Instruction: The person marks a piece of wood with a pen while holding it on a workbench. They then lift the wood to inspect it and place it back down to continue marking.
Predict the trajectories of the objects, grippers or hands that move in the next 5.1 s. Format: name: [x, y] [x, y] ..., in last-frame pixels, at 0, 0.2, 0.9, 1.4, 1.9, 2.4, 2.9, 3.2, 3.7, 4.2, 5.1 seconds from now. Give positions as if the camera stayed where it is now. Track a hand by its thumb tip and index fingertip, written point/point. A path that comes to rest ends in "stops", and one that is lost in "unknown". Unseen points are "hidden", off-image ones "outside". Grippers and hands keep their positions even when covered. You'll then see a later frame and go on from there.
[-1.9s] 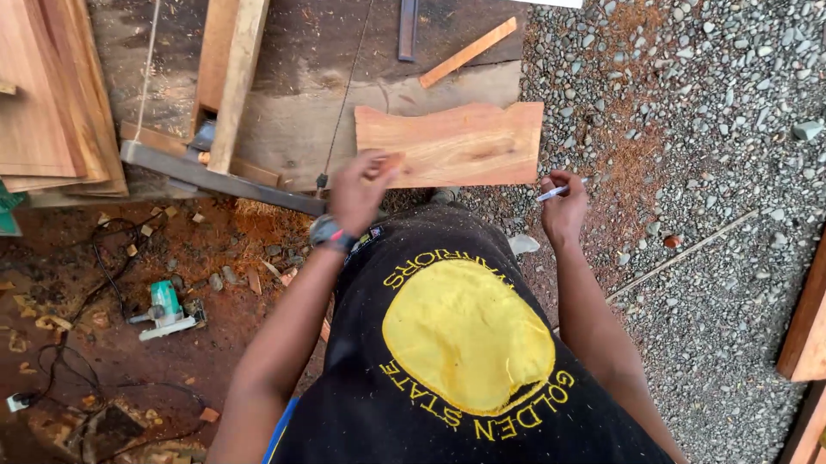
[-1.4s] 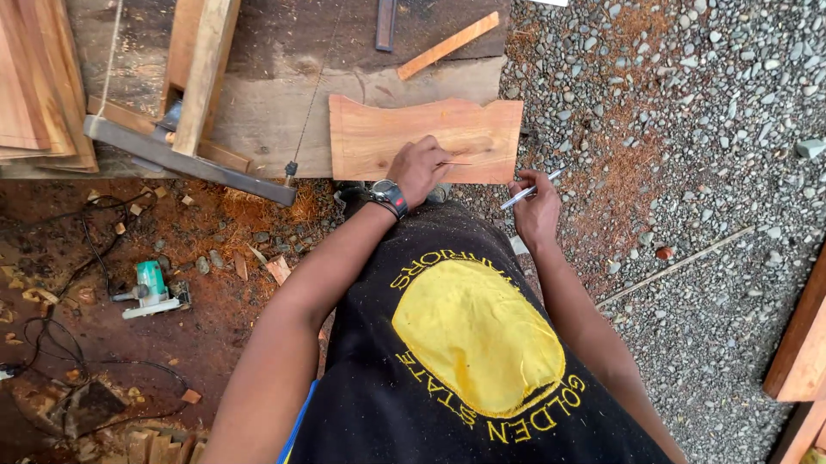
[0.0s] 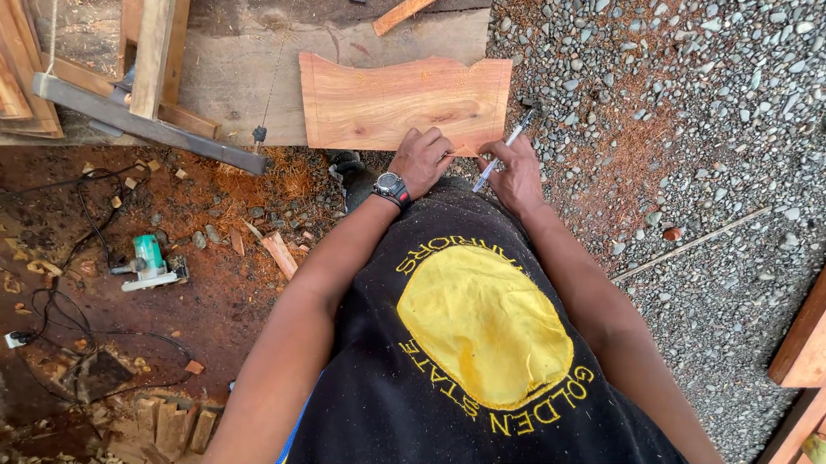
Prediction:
white pen: [502, 151] [502, 151] [507, 155] [498, 154] [503, 150] [490, 148] [491, 148] [490, 148] [491, 148] [495, 147] [541, 165]
left hand: [454, 155]/[452, 153] [454, 155]/[451, 153] [450, 153]/[445, 155] [450, 151]/[446, 152] [450, 150]/[446, 150] [428, 153]/[431, 135] [416, 151]/[420, 139] [422, 153]/[426, 141] [450, 151]/[445, 146] [463, 150]/[463, 141] [460, 148]/[458, 153]
right hand: [480, 158]/[482, 155] [480, 157]/[482, 155] [483, 156]/[486, 153] [475, 153]/[478, 150] [478, 148]/[480, 145] [465, 151]/[471, 146] [466, 147]/[470, 147] [466, 149]/[471, 146] [465, 146]/[471, 144] [466, 145]/[471, 144] [539, 129]/[526, 122]

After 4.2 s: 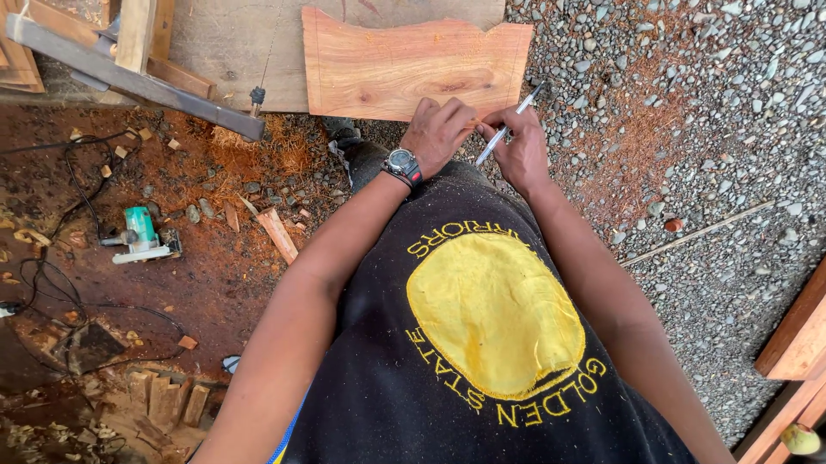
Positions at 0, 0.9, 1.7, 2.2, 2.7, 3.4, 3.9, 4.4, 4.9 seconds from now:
white pen: [507, 128] [557, 147] [544, 132] [531, 134] [536, 130] [503, 96] [496, 97] [516, 93] [614, 146]
small reddish wood piece: [472, 121] [482, 123] [487, 121] [482, 124] [484, 122] [470, 122] [469, 121] [476, 125] outside
left hand: [473, 130]/[474, 120] [470, 127]/[469, 133] [468, 127]/[468, 133] [463, 134]/[468, 134] [463, 135]/[468, 132] [454, 168]/[468, 137] [459, 168]/[475, 130] [458, 156]/[474, 132] outside
right hand: [478, 124]/[483, 123] [557, 108]/[543, 101] [522, 115]/[509, 114] [500, 128]/[499, 131] [509, 129]/[508, 132] [472, 111]/[477, 114] [468, 112]/[470, 111] [492, 106]/[497, 109] [595, 142]/[575, 156]

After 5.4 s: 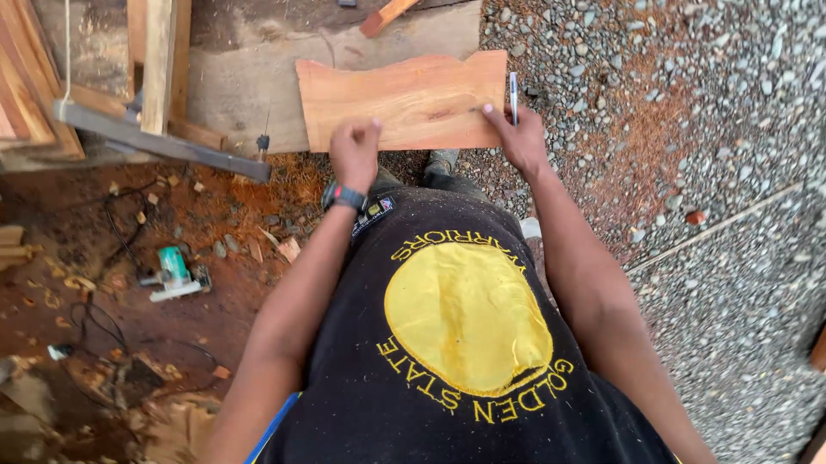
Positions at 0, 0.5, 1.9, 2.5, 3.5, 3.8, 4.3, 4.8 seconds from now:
wooden board with curved edge: [404, 104] [425, 111] [397, 86] [344, 90] [205, 107] [265, 80] [352, 37] [256, 76]
white pen: [514, 97] [557, 138] [535, 121] [441, 79] [333, 12] [366, 59] [460, 31] [405, 105]
left hand: [377, 121]/[375, 131] [384, 121]/[388, 111] [322, 51]/[331, 34] [257, 64]/[276, 46] [150, 138]/[167, 109] [239, 102]/[255, 89] [312, 150]/[316, 144] unknown
right hand: [482, 106]/[484, 119] [508, 167]/[514, 162] [495, 145]/[489, 144] [427, 104]/[421, 108] [347, 26]/[345, 26] [339, 93]/[356, 92] [417, 56]/[444, 65] [376, 105]/[397, 134]

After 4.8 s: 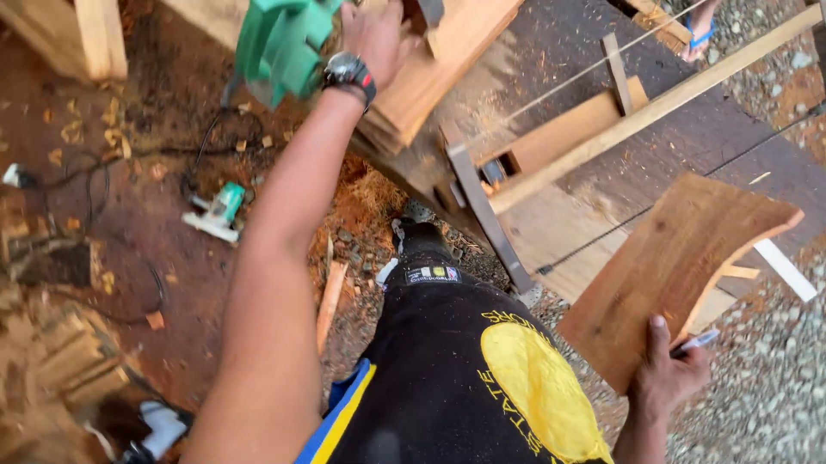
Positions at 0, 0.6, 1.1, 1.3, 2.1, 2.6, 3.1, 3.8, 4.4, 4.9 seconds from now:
wooden board with curved edge: [665, 275] [618, 290] [622, 315] [646, 348] [767, 449] [722, 429] [623, 338] [604, 304] [610, 312] [597, 309]
white pen: [694, 343] [629, 365] [613, 380] [635, 416] outside outside [677, 366] [682, 350] [646, 383] [640, 382]
rectangular wooden board: [467, 32] [467, 32] [425, 2] outside [595, 317] [567, 280] [556, 247] [570, 231] [590, 246] [638, 292]
right hand: [661, 317]/[662, 348] [603, 327]/[593, 357] [597, 348]/[582, 367] [619, 379]/[605, 404] outside [711, 463]/outside [644, 366]/[654, 376] [655, 341]/[674, 346] [610, 386]/[660, 380] [612, 378]/[656, 372]

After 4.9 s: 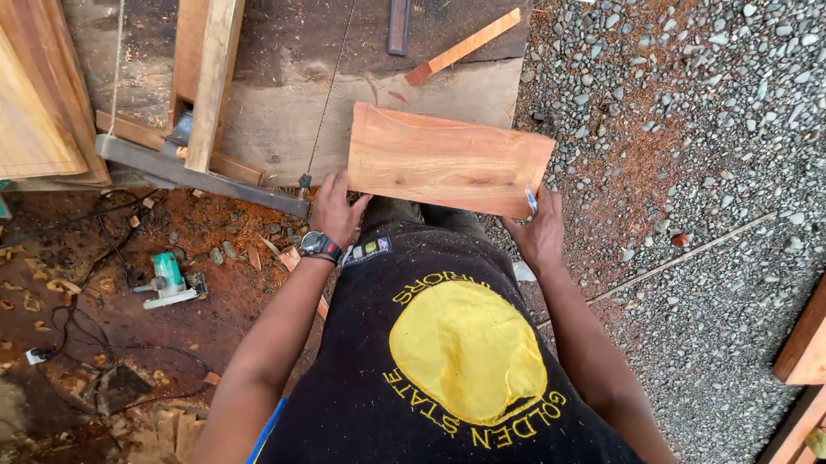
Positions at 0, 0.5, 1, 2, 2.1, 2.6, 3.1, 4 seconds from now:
white pen: [530, 201] [541, 200] [557, 179] [564, 153] [568, 150] [572, 154] [572, 156] [561, 164]
left hand: [369, 194]/[349, 169] [381, 196]/[353, 165] [364, 157]/[349, 144] [369, 137]/[368, 103] [368, 138]/[367, 105] [369, 142]/[353, 113] [370, 143]/[352, 121] [363, 142]/[346, 119]
right hand: [504, 215]/[541, 181] [505, 214]/[537, 189] [532, 171]/[544, 160] [544, 159]/[551, 132] [543, 157]/[551, 131] [538, 156]/[549, 141] [539, 151]/[551, 141] [537, 154]/[549, 150]

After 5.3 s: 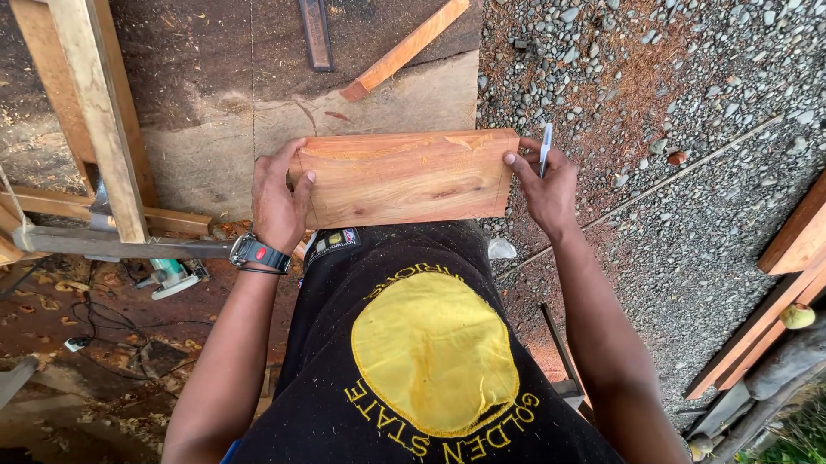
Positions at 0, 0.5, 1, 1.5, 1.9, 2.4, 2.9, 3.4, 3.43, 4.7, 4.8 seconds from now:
white pen: [545, 148] [521, 173] [526, 168] [532, 165] [534, 165] [536, 164] [540, 166] [540, 163] [540, 163] [536, 152] [534, 150]
right hand: [508, 157]/[517, 141] [499, 168]/[504, 187] [500, 166]/[509, 167] [502, 166]/[511, 163] [502, 165]/[509, 162] [502, 164]/[510, 162] [505, 164]/[514, 160] [505, 164]/[515, 160] [504, 163]/[514, 160] [501, 161]/[511, 138] [503, 162]/[511, 132]

